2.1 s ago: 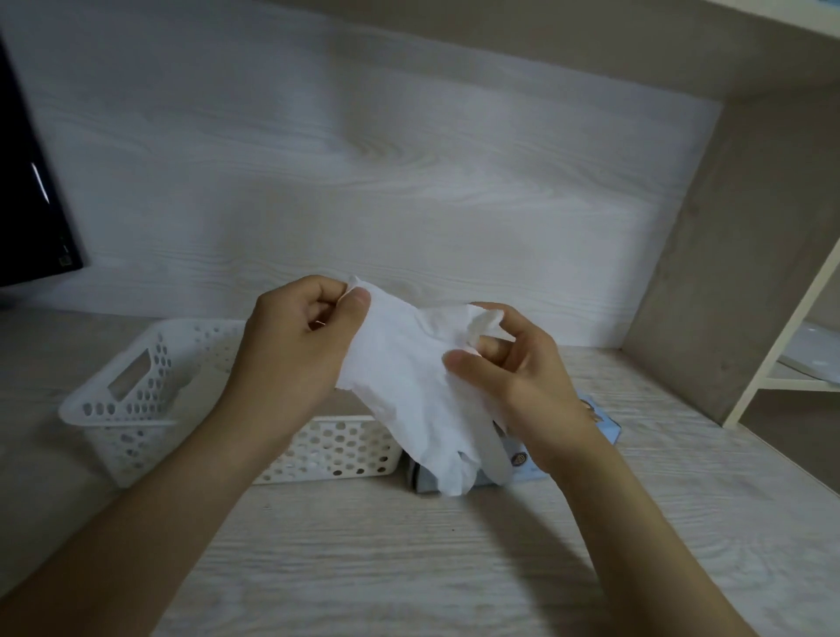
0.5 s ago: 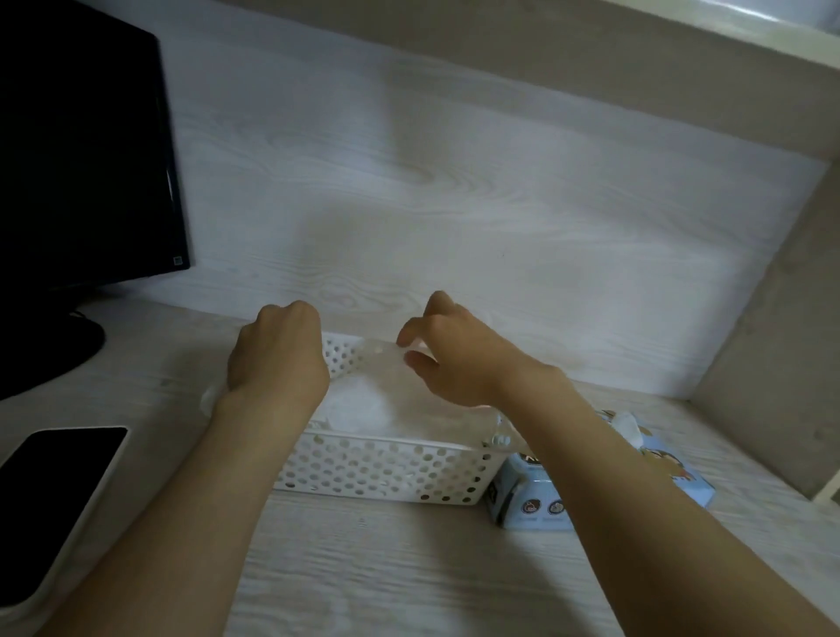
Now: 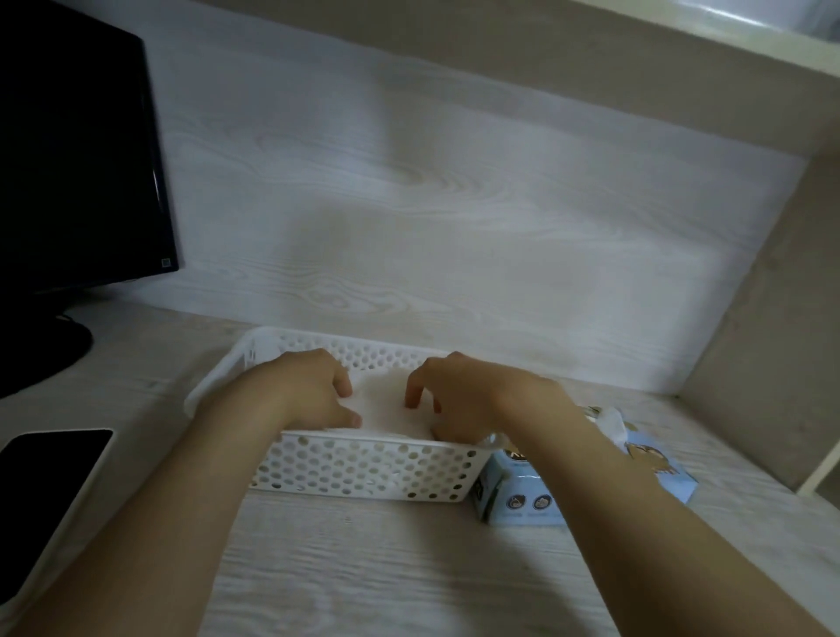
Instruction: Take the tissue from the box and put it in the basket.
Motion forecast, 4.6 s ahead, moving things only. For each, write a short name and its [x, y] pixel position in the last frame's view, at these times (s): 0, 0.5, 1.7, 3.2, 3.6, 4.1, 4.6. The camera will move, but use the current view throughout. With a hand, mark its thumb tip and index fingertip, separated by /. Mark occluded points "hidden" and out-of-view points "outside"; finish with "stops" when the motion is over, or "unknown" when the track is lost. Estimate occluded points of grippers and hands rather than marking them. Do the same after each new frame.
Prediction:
white disposable glove: hidden hidden [547, 422] [584, 407] [601, 410] [566, 409] [615, 396]
left hand: [364, 420]/[351, 389] [362, 336]/[348, 334] [562, 469]/[518, 447] [573, 491]/[527, 445] [572, 490]/[525, 459] [560, 484]/[514, 456] [565, 486]/[516, 452]
right hand: [439, 418]/[409, 400] [446, 385]/[416, 377] [553, 391]/[552, 402] [622, 361]/[603, 374] [667, 368]/[645, 403] [594, 399]/[595, 419] [670, 387]/[656, 364]

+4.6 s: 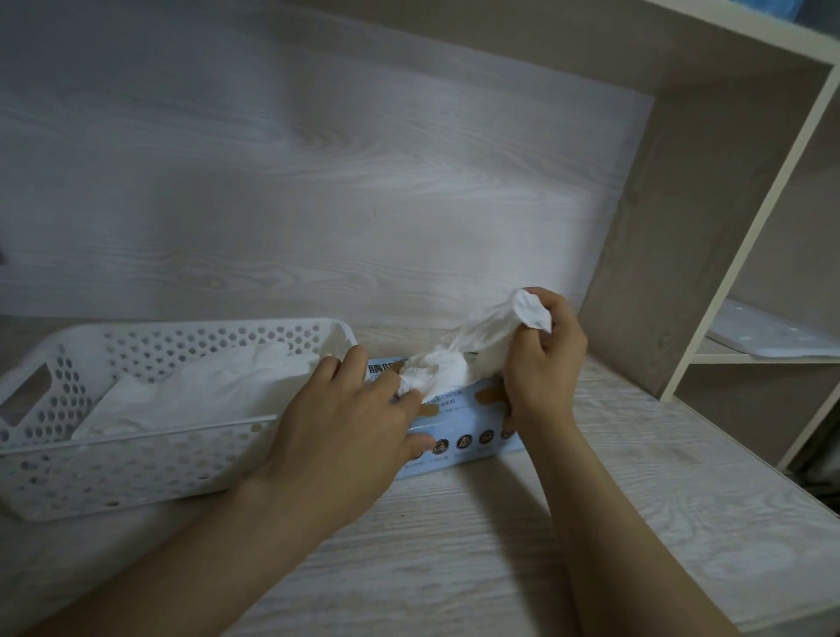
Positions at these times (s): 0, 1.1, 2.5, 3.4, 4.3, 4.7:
white disposable glove: [486, 338] [444, 378] [400, 377] [312, 371] [192, 381] [184, 383]
left hand: [433, 431]/[395, 407] [460, 465]/[426, 384] [387, 332]/[380, 307] [218, 255]/[248, 268] [122, 381]/[135, 383] [194, 379]/[214, 396]
right hand: [532, 321]/[518, 301] [452, 337]/[421, 313] [408, 345]/[402, 344] [363, 321]/[369, 312] [267, 348]/[267, 314] [301, 393]/[267, 385]

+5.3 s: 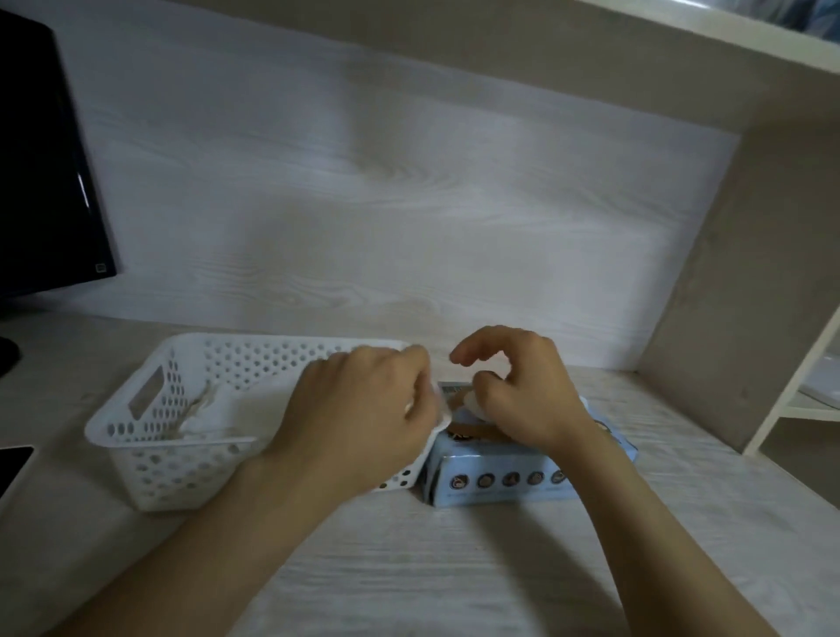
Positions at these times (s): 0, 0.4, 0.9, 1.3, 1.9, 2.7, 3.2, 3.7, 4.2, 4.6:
white disposable glove: hidden [503, 401] [492, 389] [504, 375] [524, 363] [570, 374] [517, 402] [489, 428] [474, 430] [480, 478]
left hand: [434, 374]/[423, 386] [451, 427]/[451, 425] [451, 427]/[458, 423] [437, 454]/[436, 443] [481, 444]/[485, 424] [486, 439]/[470, 430] [492, 371]/[485, 391] [479, 396]/[461, 365] [437, 339]/[450, 318] [421, 326]/[434, 312]
right hand: [483, 385]/[452, 363] [510, 410]/[494, 390] [507, 376]/[495, 367] [535, 345]/[525, 343] [574, 306]/[556, 314] [665, 328]/[650, 324] [526, 341]/[517, 337] [521, 364]/[519, 369] [472, 403]/[475, 365] [488, 382]/[458, 383]

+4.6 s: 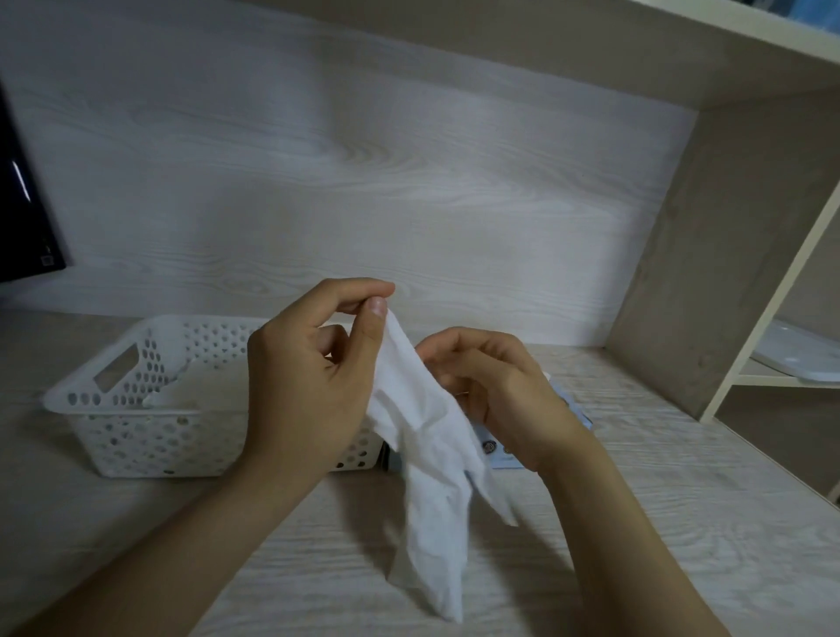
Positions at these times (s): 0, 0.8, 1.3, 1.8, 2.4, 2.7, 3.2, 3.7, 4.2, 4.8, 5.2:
white disposable glove: [427, 453] [438, 427] [377, 384] [300, 353] [271, 377] [238, 381] stops
white disposable glove: hidden hidden hidden hidden hidden hidden hidden hidden [463, 374] [457, 365] [462, 355]
left hand: [371, 307]/[384, 293] [368, 302]/[366, 312] [325, 274]/[318, 288] [239, 289]/[214, 283] [182, 331]/[180, 307] [273, 372]/[266, 362] [285, 373]/[268, 362] [385, 343]/[378, 367] [419, 406]/[412, 411] [451, 410]/[423, 411] [457, 426]/[450, 374]
right hand: [445, 360]/[417, 363] [436, 365]/[426, 371] [419, 342]/[419, 354] [328, 306]/[354, 310] [295, 346]/[313, 319] [271, 384]/[296, 365] [324, 401]/[321, 387] [440, 330]/[412, 332] [467, 387]/[454, 357] [473, 334]/[463, 337] [486, 316]/[474, 316]

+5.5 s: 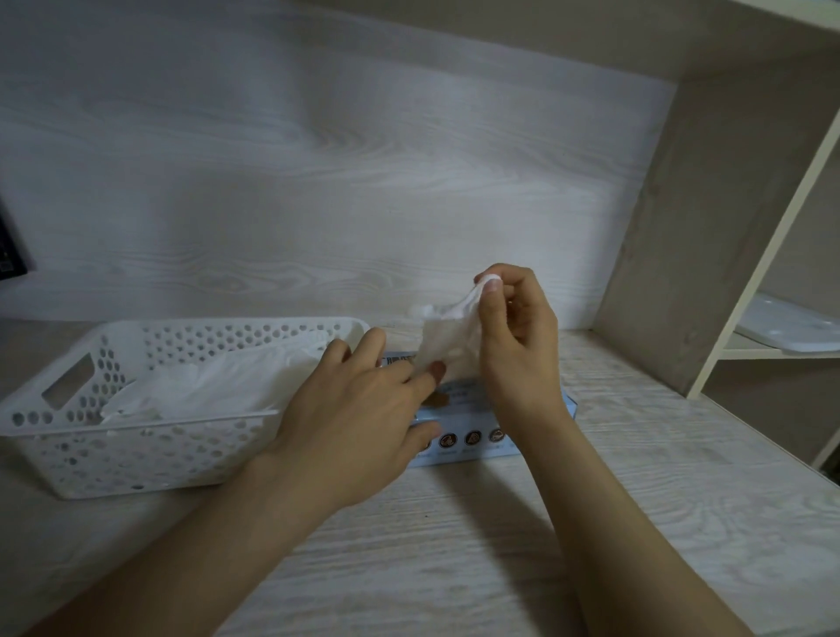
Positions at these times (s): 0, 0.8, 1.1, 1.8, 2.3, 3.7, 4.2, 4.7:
white disposable glove: [455, 331] [442, 386] [436, 386] [418, 383] [436, 367] [409, 420] [388, 395] [314, 362]
left hand: [443, 420]/[433, 366] [446, 396]/[409, 366] [395, 363]/[394, 367] [370, 367]/[390, 332] [400, 340]/[420, 314] [355, 312]/[359, 310] [322, 291]/[320, 305] [259, 274]/[244, 289]
right hand: [494, 280]/[477, 290] [445, 325]/[442, 334] [449, 311]/[426, 296] [453, 326]/[442, 329] [493, 322]/[460, 303] [415, 344]/[426, 383] [424, 340]/[463, 383] [394, 298]/[397, 307]

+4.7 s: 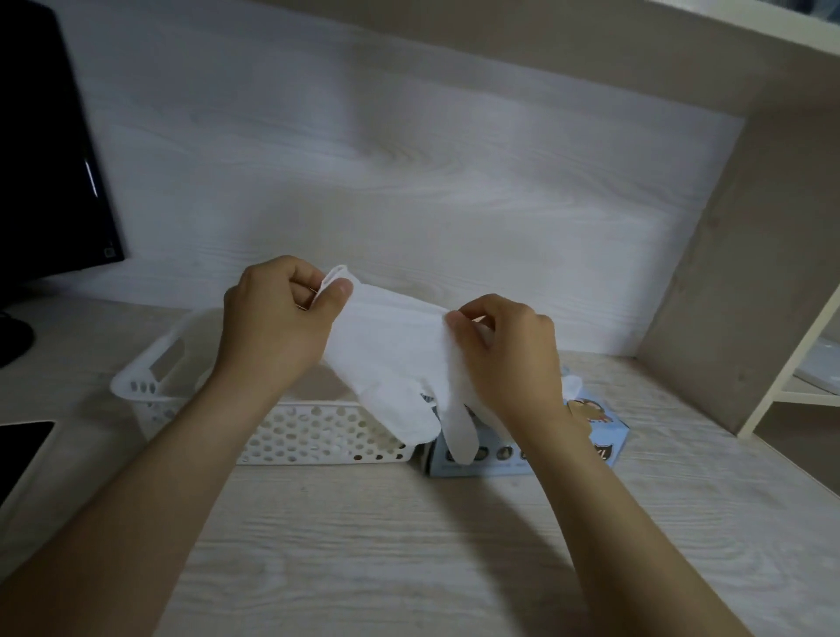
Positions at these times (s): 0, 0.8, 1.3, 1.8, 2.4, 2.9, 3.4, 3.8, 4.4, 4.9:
white disposable glove: [400, 361] [282, 364] [300, 371] stops
white disposable glove: hidden hidden hidden hidden [498, 381] [489, 369] [518, 350] [583, 323] [498, 390] [478, 403]
left hand: [344, 278]/[329, 290] [213, 317]/[208, 301] [317, 339]/[311, 352] [433, 364]/[430, 373] [433, 434]/[458, 420] [476, 434]/[487, 414] [495, 442]/[489, 392] [479, 441]/[467, 425] [459, 351]/[444, 327] [440, 333]/[439, 342]
right hand: [458, 310]/[459, 318] [324, 323]/[358, 315] [350, 381]/[337, 356] [455, 350]/[432, 330] [502, 382]/[497, 370] [513, 334]/[505, 338] [574, 306]/[562, 307] [659, 305]/[644, 303] [523, 334]/[498, 333] [478, 358]/[468, 338]

